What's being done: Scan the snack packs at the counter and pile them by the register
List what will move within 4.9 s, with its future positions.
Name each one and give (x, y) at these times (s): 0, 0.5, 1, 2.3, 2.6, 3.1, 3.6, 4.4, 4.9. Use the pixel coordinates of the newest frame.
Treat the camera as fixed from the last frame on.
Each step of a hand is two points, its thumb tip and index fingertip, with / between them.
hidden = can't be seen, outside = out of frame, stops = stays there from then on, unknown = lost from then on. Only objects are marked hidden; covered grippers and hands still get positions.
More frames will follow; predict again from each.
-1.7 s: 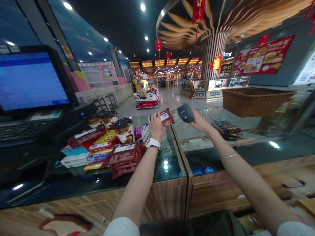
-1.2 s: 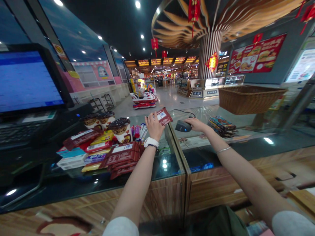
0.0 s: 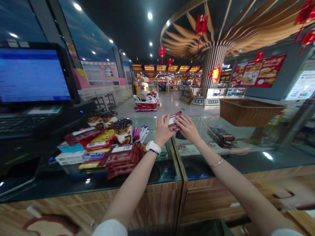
dark red snack pack: (174, 121) (173, 124) (149, 137) (118, 158) (121, 157) (121, 156) (118, 151) stops
left hand: (176, 130)/(170, 116) (175, 133)/(178, 128) (149, 147)/(156, 143) (112, 170)/(115, 162) (112, 167)/(115, 160) (109, 167)/(115, 159) (130, 162)/(133, 151) (203, 146)/(206, 136) (214, 142)/(216, 130)
right hand: (181, 128)/(174, 121) (181, 129)/(176, 124) (163, 145)/(154, 138) (125, 169)/(122, 162) (127, 166)/(124, 158) (129, 167)/(124, 158) (145, 162)/(141, 147) (213, 141)/(213, 129) (220, 139)/(224, 128)

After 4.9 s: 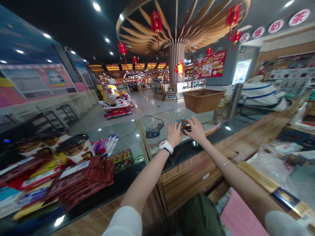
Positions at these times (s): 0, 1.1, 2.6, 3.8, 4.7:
blue snack pack: (184, 123) (177, 121) (142, 127) (149, 127) (143, 126)
left hand: (181, 134)/(180, 124) (174, 132)/(177, 121) (141, 133)/(137, 124) (143, 134)/(144, 123) (137, 132)/(143, 127)
right hand: (185, 130)/(186, 120) (181, 127)/(181, 120) (153, 128)/(149, 118) (152, 120)/(152, 119) (153, 126)/(148, 117)

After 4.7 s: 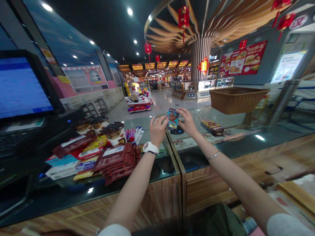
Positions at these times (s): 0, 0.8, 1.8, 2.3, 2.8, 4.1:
black handheld barcode scanner: (177, 130) (177, 130) (178, 129) (179, 130) (174, 127) (179, 122)
blue snack pack: (173, 119) (171, 118) (165, 116) (165, 117) (163, 116) (159, 116)
left hand: (164, 124)/(169, 120) (166, 123)/(166, 117) (158, 121)/(158, 117) (159, 122)/(159, 118) (157, 121)/(157, 118) (154, 122)/(155, 121)
right hand: (180, 120)/(175, 111) (177, 119)/(173, 115) (188, 130)/(176, 126) (186, 131)/(177, 128) (179, 133)/(172, 126) (183, 128)/(180, 124)

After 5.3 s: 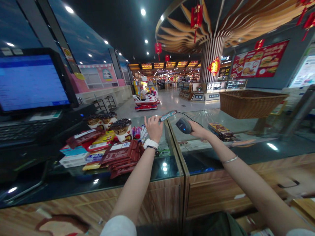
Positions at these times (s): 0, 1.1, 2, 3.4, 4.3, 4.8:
black handheld barcode scanner: (185, 125) (184, 132) stops
blue snack pack: (167, 116) (171, 117) (159, 131) (124, 147) (116, 144) (116, 144)
left hand: (162, 120)/(162, 118) (164, 121)/(165, 117) (150, 138)/(153, 132) (108, 160)/(114, 152) (180, 143)/(185, 137) (209, 139)/(214, 133)
right hand: (190, 132)/(184, 124) (189, 123)/(186, 115) (166, 136)/(162, 134) (127, 154)/(125, 150) (191, 141)/(188, 132) (219, 134)/(217, 126)

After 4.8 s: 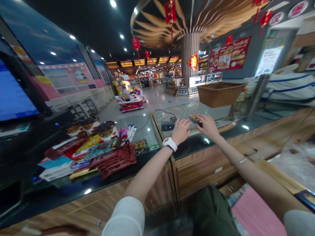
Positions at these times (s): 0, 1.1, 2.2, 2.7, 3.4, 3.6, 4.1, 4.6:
yellow and brown snack pack: (195, 119) (197, 117) (170, 118) (158, 119) (157, 121) stops
left hand: (189, 129)/(193, 124) (192, 128)/(197, 118) (161, 124)/(165, 117) (151, 125)/(153, 119) (151, 126)/(152, 122) stops
right hand: (197, 124)/(195, 117) (198, 122)/(198, 118) (178, 125)/(174, 119) (165, 122)/(160, 117) (166, 121)/(162, 116) (177, 119)/(172, 107) (177, 127)/(167, 121) (174, 128)/(166, 126)

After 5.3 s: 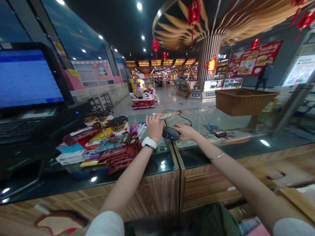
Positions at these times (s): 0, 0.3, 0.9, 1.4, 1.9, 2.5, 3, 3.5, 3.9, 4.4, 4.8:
black handheld barcode scanner: (172, 133) (177, 123) (179, 120) (180, 120) (179, 121) (179, 129) (179, 130) (177, 130) (177, 130) (177, 130) hidden
yellow and brown snack pack: (169, 115) (165, 111) (159, 113) (160, 112) (162, 113) (164, 112) (166, 113) (169, 115) (172, 119) (171, 118) (148, 125)
left hand: (163, 119)/(163, 115) (160, 115)/(160, 113) (156, 119)/(157, 116) (156, 119)/(157, 117) (157, 118)/(159, 115) (158, 117)/(159, 114) (160, 117)/(162, 114) (162, 118)/(163, 115) (165, 120)/(167, 117) (162, 124)/(167, 120) (138, 134)/(141, 130)
right hand: (177, 138)/(172, 132) (178, 130)/(174, 122) (182, 128)/(178, 122) (182, 127)/(179, 122) (182, 128)/(178, 120) (185, 132)/(178, 127) (185, 134)/(177, 128) (187, 125)/(180, 119) (182, 121)/(178, 115) (180, 121)/(176, 118) (161, 130)/(155, 126)

